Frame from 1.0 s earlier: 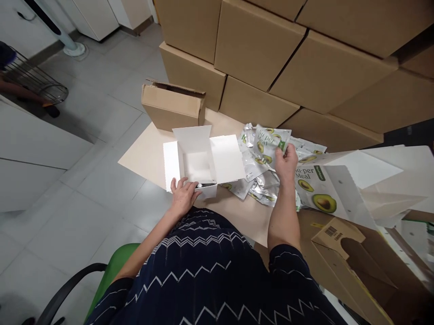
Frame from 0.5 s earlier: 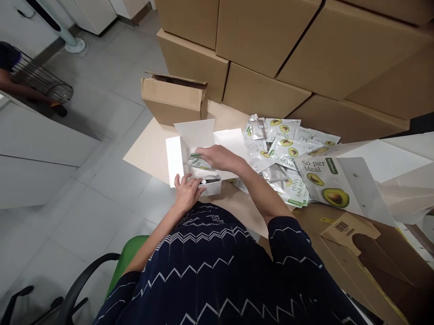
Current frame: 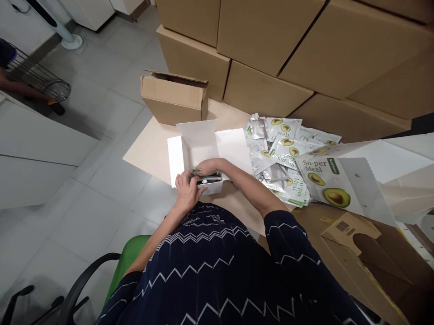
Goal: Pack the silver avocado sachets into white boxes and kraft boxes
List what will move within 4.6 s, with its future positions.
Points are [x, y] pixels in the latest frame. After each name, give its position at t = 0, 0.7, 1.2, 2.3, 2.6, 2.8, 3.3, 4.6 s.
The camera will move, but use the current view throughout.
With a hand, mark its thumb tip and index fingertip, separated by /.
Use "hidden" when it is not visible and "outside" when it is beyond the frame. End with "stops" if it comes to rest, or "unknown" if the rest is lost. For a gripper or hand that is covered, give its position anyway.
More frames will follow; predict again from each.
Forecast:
silver avocado sachet: [197, 173] [209, 175] [209, 175] hidden hidden hidden hidden hidden
silver avocado sachet: hidden [268, 165] hidden [200, 168] [202, 172] [209, 171] stops
silver avocado sachet: [248, 182] [248, 182] [248, 182] [248, 182] [248, 182] [248, 182] [244, 182] [200, 150]
right hand: [196, 178]/[200, 179] [264, 157]/[274, 160] unknown

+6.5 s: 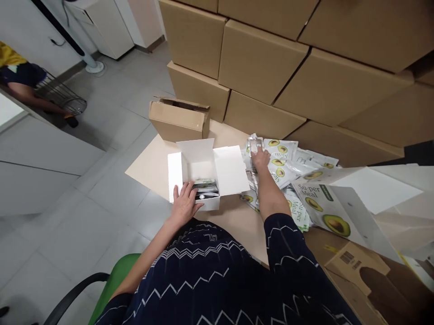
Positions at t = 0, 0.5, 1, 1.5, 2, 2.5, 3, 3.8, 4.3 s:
silver avocado sachet: [255, 146] [247, 158] [242, 155] [231, 149] [204, 184] [206, 188] [207, 187] [208, 181] [208, 181]
left hand: [200, 202]/[198, 190] [200, 202]/[198, 191] [201, 202]/[199, 191] [201, 202]/[198, 191] [203, 202]/[199, 189] [197, 197]/[198, 191] [192, 188]/[198, 179] [198, 182]/[201, 175] [198, 182]/[201, 175]
right hand: [253, 152]/[259, 147] [244, 162]/[248, 160] unknown

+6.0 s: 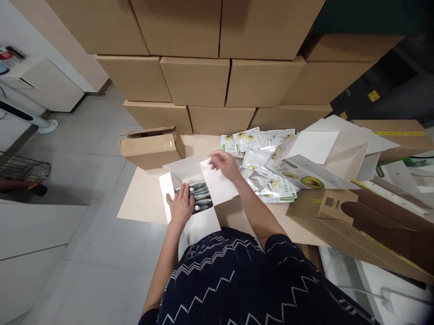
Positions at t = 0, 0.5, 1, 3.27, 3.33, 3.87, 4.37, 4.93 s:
silver avocado sachet: hidden [233, 163] [230, 160] [196, 187] [197, 187] [195, 181] stops
silver avocado sachet: [256, 159] [256, 159] [256, 159] [256, 159] [256, 159] [247, 156] [246, 164] [239, 142]

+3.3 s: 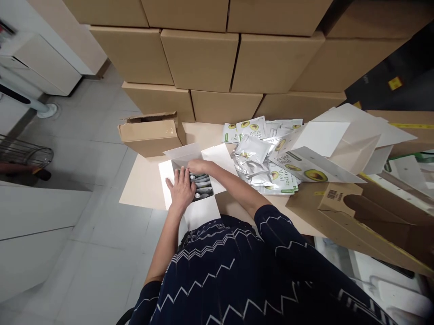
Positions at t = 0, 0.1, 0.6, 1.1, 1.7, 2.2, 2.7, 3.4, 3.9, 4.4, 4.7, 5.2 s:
silver avocado sachet: [253, 150] [253, 150] [251, 146] [248, 154] [244, 128] [185, 161] [192, 171] [195, 168] [195, 168] [195, 168] hidden hidden
silver avocado sachet: hidden hidden hidden hidden [240, 163] [240, 163] [240, 163] [241, 155] [242, 161] [228, 146] [190, 155] [186, 165]
right hand: [188, 171]/[190, 174] [187, 169]/[187, 173] [237, 145]/[255, 139] [233, 157]/[235, 154] [258, 132]/[252, 121] [196, 154]/[187, 153] [192, 170]/[192, 173] [241, 157]/[245, 148] [250, 160]/[247, 157] [239, 146]/[241, 142] [196, 154]/[196, 150] [197, 165]/[188, 164]

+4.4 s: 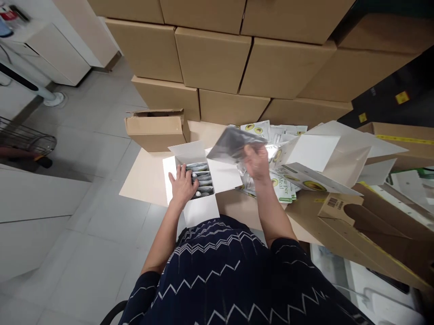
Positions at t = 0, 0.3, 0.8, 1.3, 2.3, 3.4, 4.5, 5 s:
silver avocado sachet: [234, 145] [195, 151] [190, 162] [191, 164] [195, 165] [196, 165] hidden hidden
silver avocado sachet: hidden [243, 158] [243, 158] [243, 158] [243, 158] [250, 143] hidden [196, 167]
right hand: [245, 146]/[246, 143] [201, 151]/[201, 148] [200, 163]/[191, 162] [192, 166]/[190, 166] [192, 154]/[189, 154] [254, 145]/[253, 140] unknown

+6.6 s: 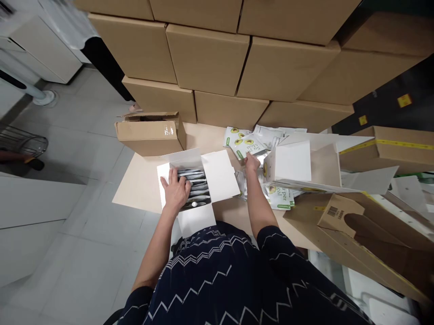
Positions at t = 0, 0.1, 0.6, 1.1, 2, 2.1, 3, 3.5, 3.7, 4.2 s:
silver avocado sachet: [244, 155] [244, 156] [240, 156] [241, 134] [185, 167] [186, 169] [190, 167] stops
silver avocado sachet: [234, 136] [234, 136] [234, 136] [234, 136] [234, 136] [234, 136] [234, 136] [234, 136] [237, 133] [231, 149]

